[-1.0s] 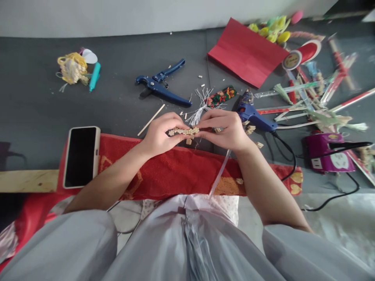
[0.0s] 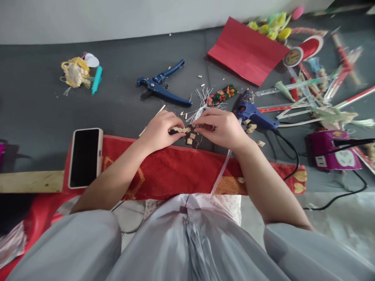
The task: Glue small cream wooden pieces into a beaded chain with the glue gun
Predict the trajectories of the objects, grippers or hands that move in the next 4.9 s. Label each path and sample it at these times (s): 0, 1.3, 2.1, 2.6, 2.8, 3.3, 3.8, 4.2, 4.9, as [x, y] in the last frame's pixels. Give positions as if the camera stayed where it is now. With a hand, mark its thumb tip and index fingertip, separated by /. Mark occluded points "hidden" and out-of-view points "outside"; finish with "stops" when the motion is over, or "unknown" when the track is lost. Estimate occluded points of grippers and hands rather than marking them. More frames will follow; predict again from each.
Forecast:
small cream wooden piece: [192, 136] [192, 136] [206, 124] [199, 126] [196, 124] [191, 128] [193, 129] [193, 127] [197, 129]
left hand: [184, 134]/[182, 129] [184, 133]/[182, 129] [184, 133]/[183, 131] [185, 134]/[183, 131] [186, 133]/[187, 122] [189, 132]/[188, 131] [189, 132]/[189, 133] [189, 130]/[187, 127] [185, 134]/[185, 128]
right hand: [195, 128]/[191, 126] [194, 137]/[194, 135] [204, 130]/[202, 123] [199, 131]/[200, 128] [203, 128]/[198, 126] [198, 129]/[193, 130] [189, 136]/[193, 132] [191, 131]/[192, 129] [198, 130]/[193, 130]

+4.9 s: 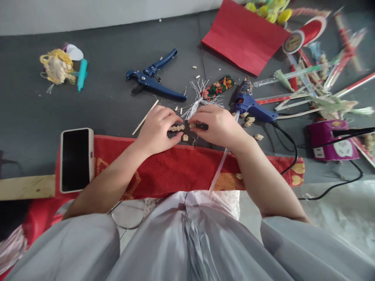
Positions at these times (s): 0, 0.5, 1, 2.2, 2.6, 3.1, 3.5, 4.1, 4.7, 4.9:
chain of cream wooden pieces: [176, 128] [177, 127] [179, 128] [176, 124] [174, 125] [171, 124] [171, 124] [176, 121] [175, 125] [171, 121]
left hand: [180, 131]/[180, 124] [180, 129]/[180, 126] [184, 131]/[182, 127] [184, 127]/[180, 123] [183, 128]/[181, 124] [186, 130]/[179, 125] [187, 130]/[179, 125] [184, 127]/[180, 121] [187, 131]/[183, 124] [182, 123]/[178, 118]
right hand: [194, 126]/[189, 126] [194, 127]/[190, 124] [187, 128]/[185, 126] [187, 124]/[187, 122] [185, 128]/[184, 123] [184, 133]/[183, 123] [187, 129]/[188, 124] [189, 129]/[189, 120] [187, 129]/[185, 122] [204, 108]/[201, 110]

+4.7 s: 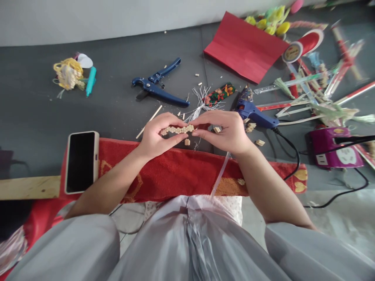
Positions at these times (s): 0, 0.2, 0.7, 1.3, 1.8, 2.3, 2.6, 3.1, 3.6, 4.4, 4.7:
left hand: [189, 136]/[185, 129] [184, 128]/[181, 124] [182, 128]/[182, 124] [186, 134]/[183, 130] stops
right hand: [190, 134]/[187, 127] [206, 114]/[203, 116] [196, 132]/[194, 131] [192, 134]/[191, 124] [191, 143]/[191, 130] [191, 135]/[190, 128] [192, 134]/[192, 129] stops

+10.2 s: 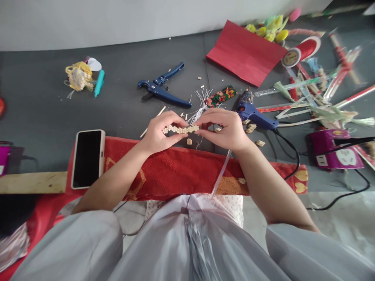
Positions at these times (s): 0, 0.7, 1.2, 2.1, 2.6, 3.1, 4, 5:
right hand: [194, 131]/[193, 127] [191, 138]/[189, 130] [190, 138]/[189, 132] [190, 138]/[189, 132] [190, 139]/[189, 132] [190, 138]/[188, 132] [191, 138]/[189, 132] [193, 135]/[191, 129]

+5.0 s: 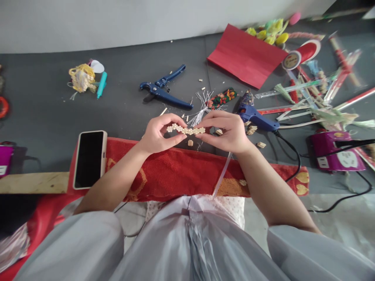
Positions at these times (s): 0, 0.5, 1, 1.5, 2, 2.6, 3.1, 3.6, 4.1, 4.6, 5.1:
left hand: [186, 137]/[185, 128] [191, 138]/[187, 133] [185, 134]/[185, 129] [184, 134]/[185, 124] [182, 130]/[182, 123] [180, 127]/[177, 120] stops
right hand: [195, 136]/[193, 130] [193, 137]/[192, 132] [195, 136]/[194, 130] [196, 135]/[195, 130] [197, 135]/[195, 129] [197, 131]/[195, 126] [197, 134]/[196, 124] [196, 136]/[206, 126] stops

